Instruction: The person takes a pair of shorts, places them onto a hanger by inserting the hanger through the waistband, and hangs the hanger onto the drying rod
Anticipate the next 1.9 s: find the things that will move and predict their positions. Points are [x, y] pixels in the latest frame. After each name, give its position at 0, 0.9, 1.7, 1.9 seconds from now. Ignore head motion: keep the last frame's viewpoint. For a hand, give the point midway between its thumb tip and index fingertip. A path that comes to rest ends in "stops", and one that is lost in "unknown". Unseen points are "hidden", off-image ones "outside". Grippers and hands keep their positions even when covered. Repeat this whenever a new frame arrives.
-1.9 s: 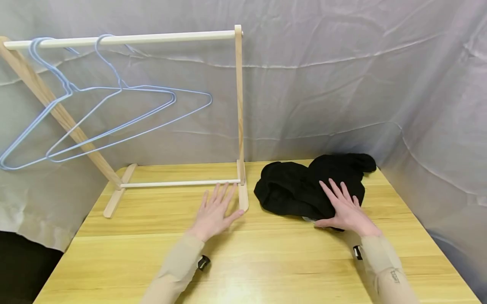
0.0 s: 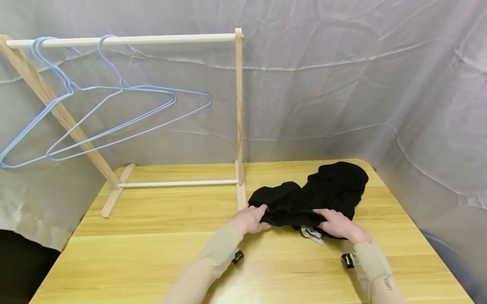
black shorts with white drawstring: [308, 203] [288, 213] [270, 212] [263, 206]
left hand: [271, 218] [234, 232] [214, 200] [202, 182]
right hand: [319, 218] [311, 219] [308, 183] [303, 176]

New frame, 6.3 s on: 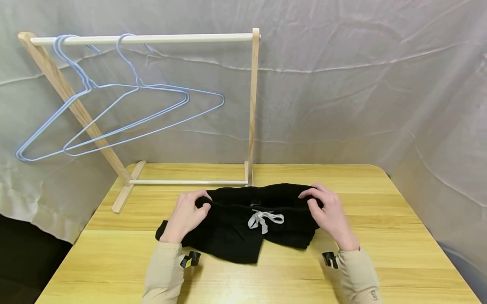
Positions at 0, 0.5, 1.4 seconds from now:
left hand: [211, 203] [211, 207] [166, 142]
right hand: [308, 197] [308, 199] [301, 204]

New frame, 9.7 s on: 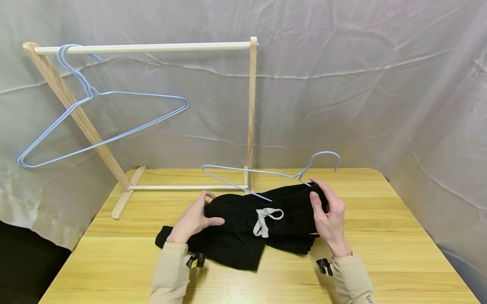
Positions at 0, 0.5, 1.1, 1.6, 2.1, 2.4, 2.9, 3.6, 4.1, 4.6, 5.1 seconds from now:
light blue wire hanger: [293, 184] [294, 184] [299, 182] [297, 184] [295, 187] [295, 188] [292, 191] [279, 198] [276, 199] [270, 194] [267, 192]
left hand: [221, 209] [218, 213] [207, 193] [201, 181] [199, 178] [197, 178] [200, 183] [224, 191] [235, 195] [231, 193] [227, 193]
right hand: [312, 186] [313, 186] [317, 186] [315, 189] [314, 193] [313, 194] [311, 195] [297, 200] [294, 199] [303, 194] [308, 193]

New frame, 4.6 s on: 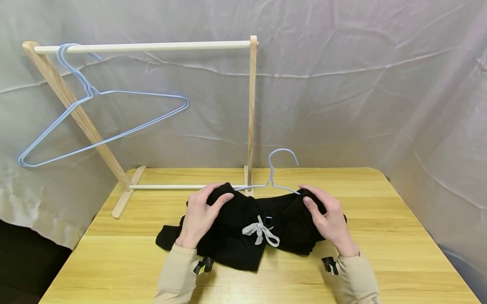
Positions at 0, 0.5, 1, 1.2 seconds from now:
black shorts with white drawstring: [251, 230] [252, 230] [251, 223] [251, 215]
light blue wire hanger: [270, 193] [268, 190] [260, 177] [247, 159]
left hand: [232, 192] [228, 191] [218, 183] [203, 170]
right hand: [303, 193] [309, 191] [314, 180] [319, 167]

